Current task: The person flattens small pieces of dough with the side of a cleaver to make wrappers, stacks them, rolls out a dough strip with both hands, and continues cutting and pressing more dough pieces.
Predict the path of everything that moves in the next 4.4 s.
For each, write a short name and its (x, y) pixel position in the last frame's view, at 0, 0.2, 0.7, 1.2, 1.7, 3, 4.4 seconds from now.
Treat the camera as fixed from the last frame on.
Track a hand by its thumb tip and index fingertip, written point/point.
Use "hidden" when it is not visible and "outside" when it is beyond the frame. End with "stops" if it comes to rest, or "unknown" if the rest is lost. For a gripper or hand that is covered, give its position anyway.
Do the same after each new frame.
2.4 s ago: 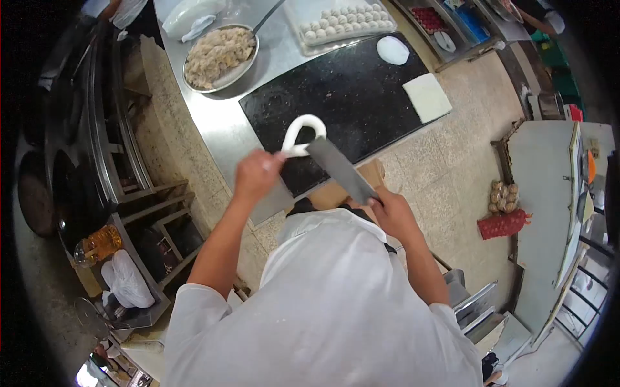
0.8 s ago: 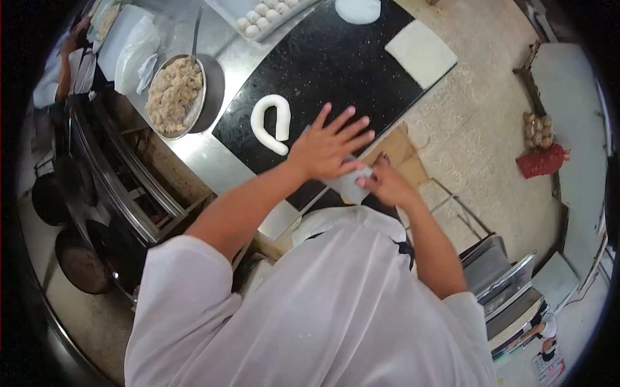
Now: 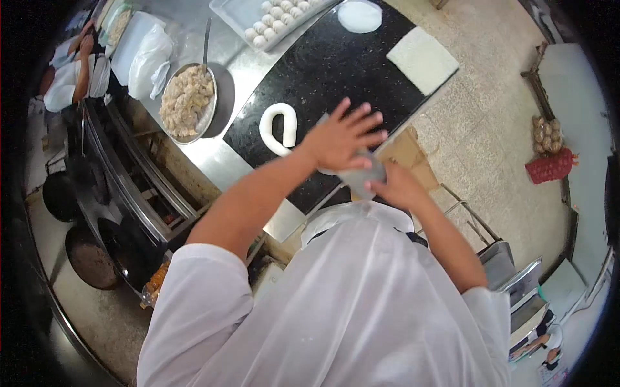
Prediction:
steel cleaver: (356, 172) (365, 171) (369, 171) (372, 173) (368, 175) (352, 166) (373, 134)
curved white dough strip: (277, 116) (277, 116) (277, 116) (277, 116) (277, 116) (277, 116) (258, 114)
white dough piece / wrapper: hidden hidden hidden hidden hidden (313, 163) (358, 18)
left hand: (367, 160)/(384, 132) (370, 173)/(388, 146) (376, 171)/(393, 143) (382, 172)/(398, 141) (382, 168)/(399, 138) (308, 150)/(304, 139) (274, 149)/(266, 141)
right hand: (369, 186)/(381, 162) (369, 191)/(387, 168) (374, 191)/(391, 164) (376, 190)/(394, 173) (372, 190)/(387, 164) (382, 185)/(381, 167) (385, 176)/(386, 172)

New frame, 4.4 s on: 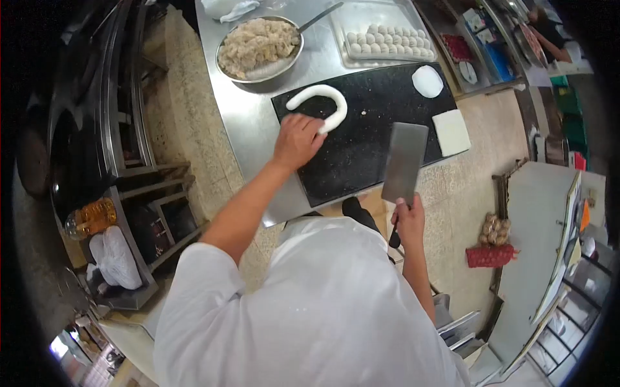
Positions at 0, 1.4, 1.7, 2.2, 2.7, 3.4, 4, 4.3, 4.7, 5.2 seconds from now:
steel cleaver: (405, 164) (430, 154) (358, 196) (364, 194) (372, 194) (391, 168) (389, 179) (385, 185) (372, 214) (368, 146)
left hand: (323, 134)/(321, 124) (395, 169)/(403, 145) (380, 188)/(397, 170) (372, 203)/(396, 189) (380, 201)/(398, 187) (404, 168)/(421, 151) (408, 176)/(429, 157) (393, 189)/(415, 173) (394, 183)/(370, 168) (364, 167)/(367, 156)
right hand: (400, 199)/(401, 197) (428, 175)/(422, 180) (365, 201)/(373, 193) (361, 211)/(375, 202) (368, 213)/(386, 197) (391, 193)/(403, 180) (389, 195)/(403, 182) (379, 202)/(395, 194) (367, 243)/(383, 234) (380, 182)/(390, 177)

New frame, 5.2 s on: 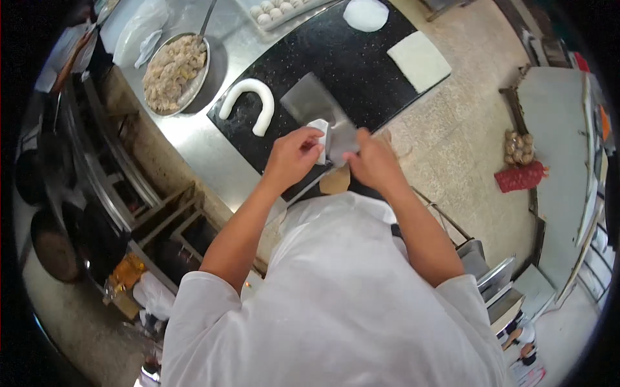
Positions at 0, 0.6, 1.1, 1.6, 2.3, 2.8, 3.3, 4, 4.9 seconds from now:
steel cleaver: (321, 116) (411, 124) (419, 74) (263, 157) (402, 150) (369, 112) (337, 148) (338, 163) (342, 162)
white dough piece / wrapper: (318, 139) (366, 37) (361, 17) stops
white dough piece / wrapper: hidden hidden hidden (239, 148) hidden hidden (319, 150) stops
left hand: (320, 145)/(319, 131) (356, 17)/(340, 7) (290, 118)/(276, 111) (248, 144)/(240, 137) (338, 151)/(336, 122) (363, 135)/(364, 99) (359, 142)/(377, 114) (356, 175)/(380, 151) (361, 165)/(382, 137)
right hand: (349, 150)/(360, 140) (433, 157)/(438, 150) (420, 99)/(416, 103) (308, 179)/(315, 177) (420, 188)/(419, 192) (390, 141)/(391, 143) (349, 162)/(360, 152) (347, 187)/(369, 160) (353, 184)/(365, 158)

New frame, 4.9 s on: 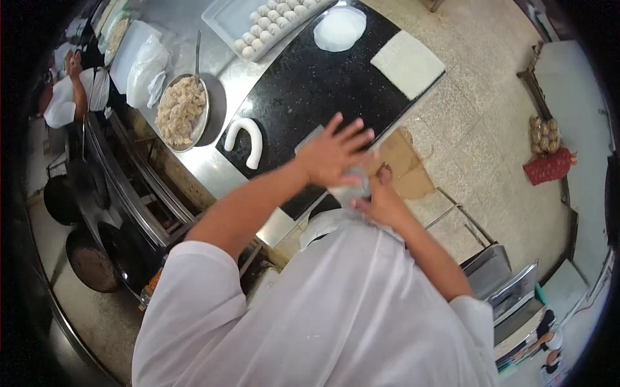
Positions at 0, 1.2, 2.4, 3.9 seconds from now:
steel cleaver: (341, 180) (358, 199) (425, 97) (447, 108)
left hand: (359, 182)/(378, 151) (346, 157)/(337, 144) (323, 84)/(309, 64) (346, 164)/(348, 132)
right hand: (355, 200)/(367, 173) (363, 232)/(379, 217) (435, 144)/(436, 140) (439, 148)/(429, 148)

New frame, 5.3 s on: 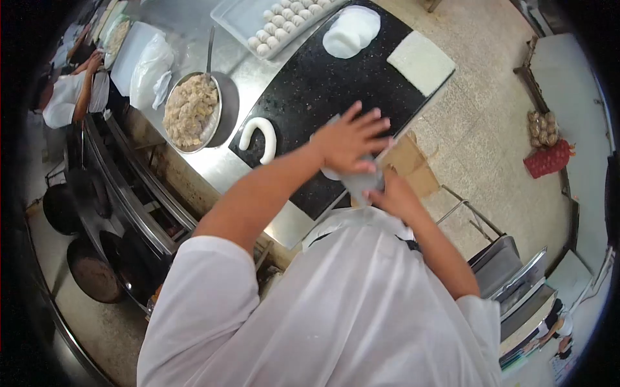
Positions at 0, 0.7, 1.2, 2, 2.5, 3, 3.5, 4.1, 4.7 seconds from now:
steel cleaver: (356, 174) (379, 175) (370, 173) (385, 153) (362, 167) (457, 74) (334, 151) (339, 185) (421, 86)
white dough piece / wrapper: (331, 172) (331, 172) (331, 172) (338, 154) (340, 128) (328, 51) stops
left hand: (372, 168)/(390, 139) (391, 178)/(408, 151) (382, 171)/(397, 141) (341, 144)/(334, 133) (335, 107)/(330, 96) (317, 110)/(304, 95) (270, 163)/(260, 160) (287, 181)/(279, 183) (367, 148)/(363, 116)
right hand: (366, 190)/(381, 158) (382, 196)/(398, 175) (377, 191)/(393, 169) (403, 194)/(413, 178) (397, 182)/(397, 164) (452, 111)/(450, 112) (367, 182)/(368, 178) (373, 208)/(377, 202) (427, 110)/(424, 118)

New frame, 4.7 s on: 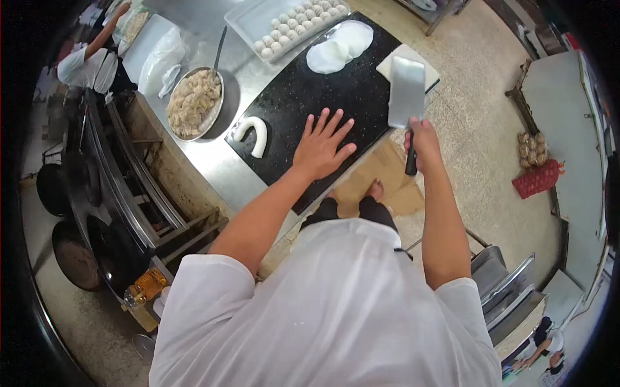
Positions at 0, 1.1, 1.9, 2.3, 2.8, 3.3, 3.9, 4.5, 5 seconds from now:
steel cleaver: (407, 93) (340, 159) (353, 166) (353, 184) (360, 165) (345, 132) (393, 126) (370, 125) (269, 162)
white dough piece / wrapper: hidden (318, 159) (318, 159) (318, 159) (318, 159) (313, 159) (322, 60) (315, 62) (315, 62)
left hand: (353, 147)/(351, 118) (355, 153)/(369, 126) (368, 163)/(379, 137) (365, 187)/(382, 157) (363, 131)/(352, 108) (316, 151)/(310, 140) (307, 69)/(294, 58) (262, 150)/(251, 146) (243, 159)/(241, 160)
right hand: (411, 115)/(408, 123) (350, 178)/(367, 159) (362, 184)/(381, 166) (360, 201)/(374, 176) (362, 194)/(378, 179) (361, 169)/(373, 153) (417, 164)/(420, 156) (383, 158)/(385, 159) (307, 181)/(309, 178)

